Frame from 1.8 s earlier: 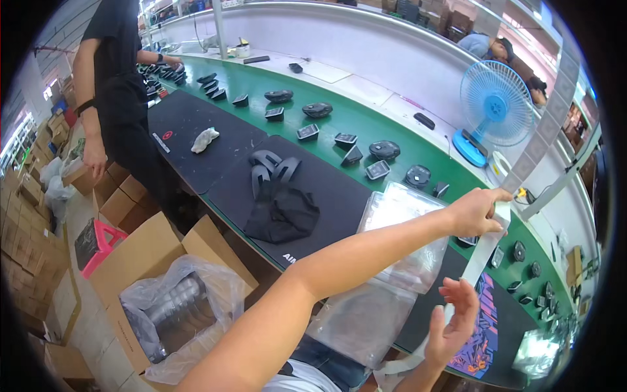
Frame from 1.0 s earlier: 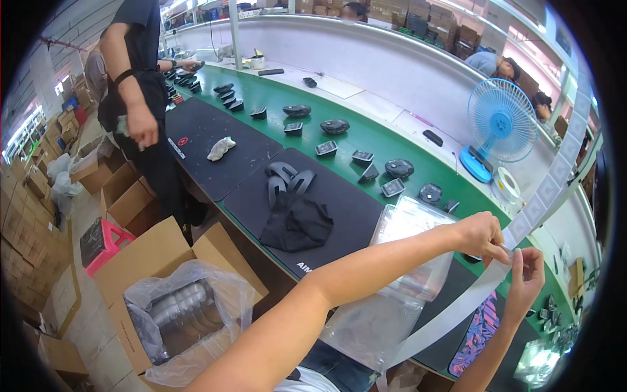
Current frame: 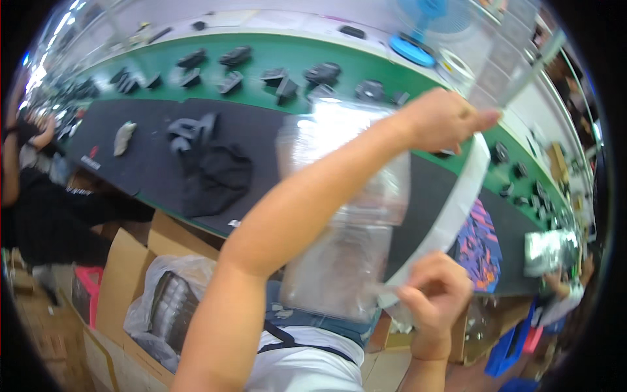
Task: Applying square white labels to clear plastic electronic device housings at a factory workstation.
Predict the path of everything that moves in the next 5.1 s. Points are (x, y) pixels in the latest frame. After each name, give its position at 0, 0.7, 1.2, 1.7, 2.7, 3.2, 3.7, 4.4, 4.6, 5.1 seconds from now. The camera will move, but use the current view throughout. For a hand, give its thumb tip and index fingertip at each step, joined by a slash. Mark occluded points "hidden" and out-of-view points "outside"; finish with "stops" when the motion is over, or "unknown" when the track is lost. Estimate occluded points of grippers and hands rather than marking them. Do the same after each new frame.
long white label backing strip: (480, 142) (476, 143) (476, 146) (479, 151) (470, 127) (536, 195) (477, 126) (482, 137) (484, 143) (481, 154)
fanned stack of clear plastic housings: (345, 162) (345, 162) (345, 162) (345, 162) (345, 162) (366, 161) (357, 173) (351, 163) stops
clear plastic housing: (336, 269) (336, 269) (336, 269) (326, 276) (340, 268) (367, 197) (354, 192) hidden hidden hidden
square white label: (385, 292) (356, 251) (354, 247) (356, 249) (359, 240) hidden hidden hidden hidden hidden
square white label: hidden hidden hidden hidden hidden hidden hidden (483, 141) (487, 151) (485, 162)
left hand: (496, 119)/(467, 137) (497, 121)/(466, 139) (499, 127)/(471, 139) (493, 134)/(468, 146) (483, 128)/(471, 132) (511, 267)/(520, 211) (480, 126)/(473, 126) (477, 150)/(474, 145) (482, 165)/(464, 162) (479, 178)/(456, 168)
right hand: (396, 287)/(415, 284) (369, 245)/(375, 251) (364, 241)/(374, 245) (360, 281)/(358, 254) (356, 253)/(403, 196) (390, 202)/(403, 181) (388, 200)/(391, 191) (496, 203)/(509, 181) (503, 172)/(511, 170) (494, 171)/(500, 177)

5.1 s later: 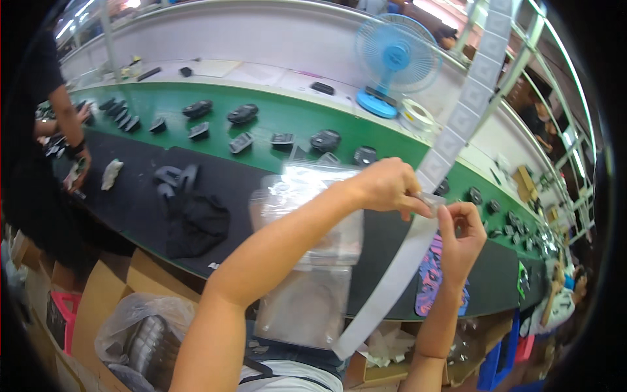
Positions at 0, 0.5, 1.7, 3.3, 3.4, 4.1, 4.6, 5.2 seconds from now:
long white label backing strip: (428, 196) (426, 198) (430, 202) (418, 162) (419, 162) (476, 204) (431, 173) (438, 209)
fanned stack of clear plastic housings: (311, 214) (311, 214) (311, 214) (311, 214) (311, 214) (319, 225) stops
clear plastic housing: (304, 304) (304, 304) (304, 304) (307, 298) (308, 297) (319, 248) (321, 242) hidden
square white label: (432, 202) (381, 304) (320, 284) (326, 269) (328, 266) hidden hidden hidden
square white label: hidden hidden hidden hidden hidden hidden (435, 158) (445, 214)
left hand: (427, 216)/(407, 211) (444, 182)/(414, 192) (436, 183)/(422, 159) (418, 186)/(411, 149) (419, 186)/(411, 149) (460, 263)/(472, 198) (423, 192)/(435, 158) (436, 223)/(420, 222)
right hand: (441, 208)/(447, 212) (395, 299)/(410, 300) (330, 287)/(337, 291) (320, 278)/(363, 229) (321, 275)/(365, 225) (352, 249)/(349, 249) (354, 277)/(371, 254) (451, 223)/(464, 219)

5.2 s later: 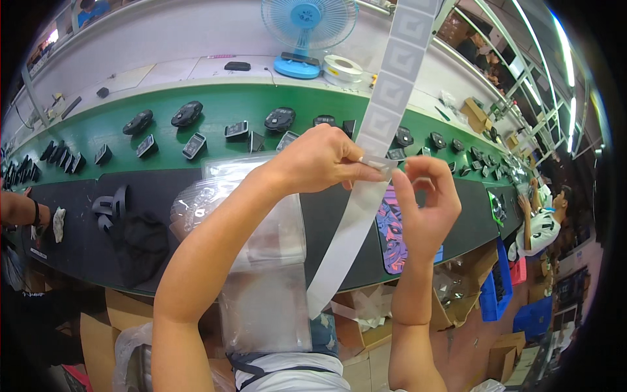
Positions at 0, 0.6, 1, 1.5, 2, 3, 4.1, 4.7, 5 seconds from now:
long white label backing strip: (373, 162) (388, 184) (376, 167) (377, 170) (376, 172) (365, 143) (385, 146) (353, 129) (356, 157)
clear plastic housing: (265, 309) (265, 309) (265, 309) (265, 309) (265, 309) (274, 309) (274, 236) hidden hidden
square white label: (382, 166) (404, 184) (276, 293) (274, 290) (276, 287) (282, 278) hidden hidden hidden
square white label: hidden hidden hidden hidden hidden hidden hidden (352, 124) (362, 151)
left hand: (374, 178)/(356, 181) (390, 174)/(373, 171) (391, 148)/(362, 149) (388, 156)/(360, 153) (390, 160)/(355, 159) (379, 157)/(356, 148) (392, 149)/(366, 140) (344, 148)/(348, 118) (356, 161)/(356, 154)
right hand: (392, 175)/(407, 167) (409, 193)/(417, 198) (288, 299)/(300, 298) (282, 290)/(291, 289) (286, 284)/(293, 281) (305, 311)/(291, 292) (305, 225)/(303, 224) (339, 285)/(336, 266) (386, 239)/(388, 233)

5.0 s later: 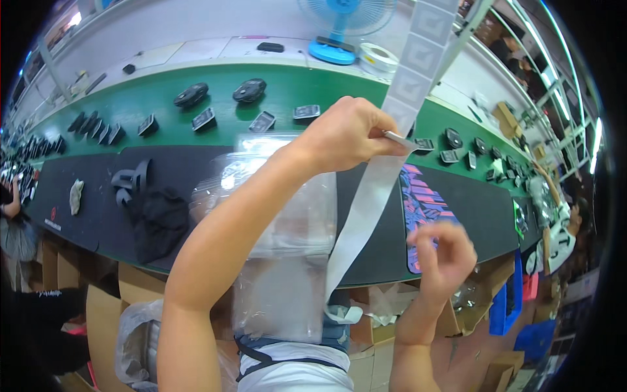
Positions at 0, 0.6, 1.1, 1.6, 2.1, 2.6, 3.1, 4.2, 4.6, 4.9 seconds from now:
long white label backing strip: (394, 147) (400, 186) (408, 169) (400, 167) (408, 170) (411, 170) (409, 161) (378, 139) (392, 135) (406, 154)
fanned stack of clear plastic housings: (274, 196) (274, 196) (274, 196) (274, 196) (274, 196) (274, 196) (274, 196) (290, 196) stops
clear plastic housing: (281, 299) (281, 299) (281, 299) (281, 299) (281, 299) (289, 296) (294, 288) (300, 214) hidden hidden
square white label: (401, 141) (417, 164) (308, 271) (305, 272) (304, 269) (305, 269) (303, 250) hidden hidden hidden
square white label: hidden hidden hidden hidden hidden hidden hidden hidden (400, 120) (412, 143)
left hand: (394, 151)/(394, 144) (416, 171)/(378, 159) (439, 135)/(382, 154) (439, 135)/(388, 141) (430, 139)/(389, 138) (436, 134)/(392, 145) (429, 138)/(395, 149) (388, 119)/(399, 88) (393, 133)/(399, 114) (406, 155)/(395, 151)
right hand: (418, 237)/(421, 231) (433, 177)/(441, 180) (317, 271)/(328, 272) (314, 267)/(324, 267) (313, 276)/(321, 255) (317, 341)/(309, 320) (296, 263)/(353, 192) (314, 232)/(331, 208) (338, 237)/(362, 199) (423, 173)/(437, 159)

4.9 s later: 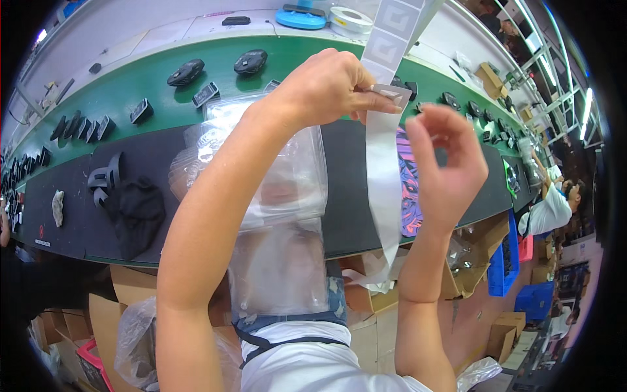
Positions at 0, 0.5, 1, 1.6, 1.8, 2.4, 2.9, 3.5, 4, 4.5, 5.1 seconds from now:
long white label backing strip: (385, 108) (400, 139) (381, 125) (387, 127) (389, 129) (382, 119) (381, 113) (430, 140) (346, 81) (361, 95) (380, 103)
clear plastic housing: (278, 268) (278, 268) (278, 268) (278, 268) (278, 268) (274, 275) (274, 269) (268, 181) (279, 182) hidden hidden
square white label: (391, 95) (409, 114) (284, 252) (284, 241) (285, 242) (286, 237) (280, 223) hidden hidden hidden hidden
square white label: hidden hidden hidden hidden hidden hidden hidden hidden hidden (372, 80) (437, 144)
left hand: (386, 108)/(373, 105) (407, 139)/(367, 122) (424, 94)/(360, 104) (417, 82)/(365, 101) (418, 85)/(367, 106) (408, 72)/(364, 89) (401, 73)/(363, 87) (432, 141)/(403, 92) (352, 62)/(350, 48) (369, 89)/(368, 81) (403, 76)/(361, 90)
right hand: (406, 125)/(421, 110) (425, 115)/(428, 123) (294, 251)/(305, 255) (295, 237)/(304, 242) (290, 250)/(297, 233) (311, 321)/(286, 273) (278, 235)/(329, 155) (294, 187)/(306, 175) (293, 203)/(316, 168) (391, 114)/(399, 105) (444, 154)/(449, 155)

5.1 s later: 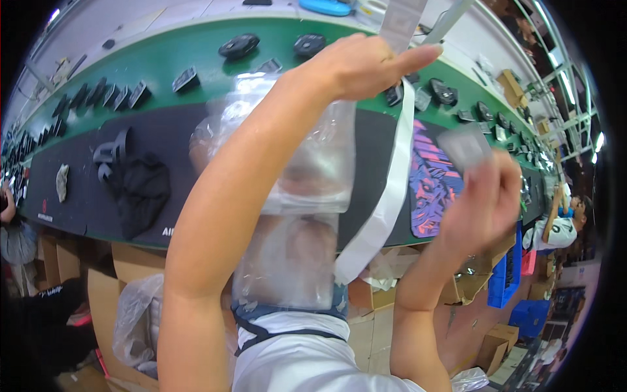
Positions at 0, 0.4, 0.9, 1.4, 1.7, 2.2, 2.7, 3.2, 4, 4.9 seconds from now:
long white label backing strip: (407, 96) (405, 98) (406, 99) (407, 106) (405, 94) (403, 88) (479, 107) (410, 60) (407, 86) (441, 132)
fanned stack of clear plastic housings: (282, 145) (282, 145) (282, 145) (282, 145) (282, 145) (282, 145) (314, 131) (294, 144) (281, 151) (281, 151)
clear plastic housing: (287, 263) (287, 263) (287, 263) (283, 266) (288, 267) (288, 267) (318, 172) (296, 178) hidden hidden
square white label: (464, 147) (303, 237) (301, 232) (303, 233) (307, 229) (310, 212) hidden hidden hidden hidden
square white label: hidden hidden hidden hidden hidden hidden hidden hidden (417, 75) (469, 107)
left hand: (434, 70)/(387, 80) (429, 52)/(385, 67) (430, 50)/(382, 70) (433, 67)/(388, 74) (428, 60)/(384, 75) (424, 62)/(384, 78) (460, 192)/(448, 159) (410, 32)/(384, 49) (399, 82)/(400, 70) (437, 126)/(399, 97)
right hand: (472, 158)/(476, 160) (315, 236)/(325, 238) (317, 228)/(326, 225) (300, 304)/(308, 233) (326, 311)/(313, 274) (313, 225)/(368, 154) (339, 182)/(357, 154) (329, 179)/(341, 157) (422, 128)/(436, 110) (484, 124)/(486, 127)

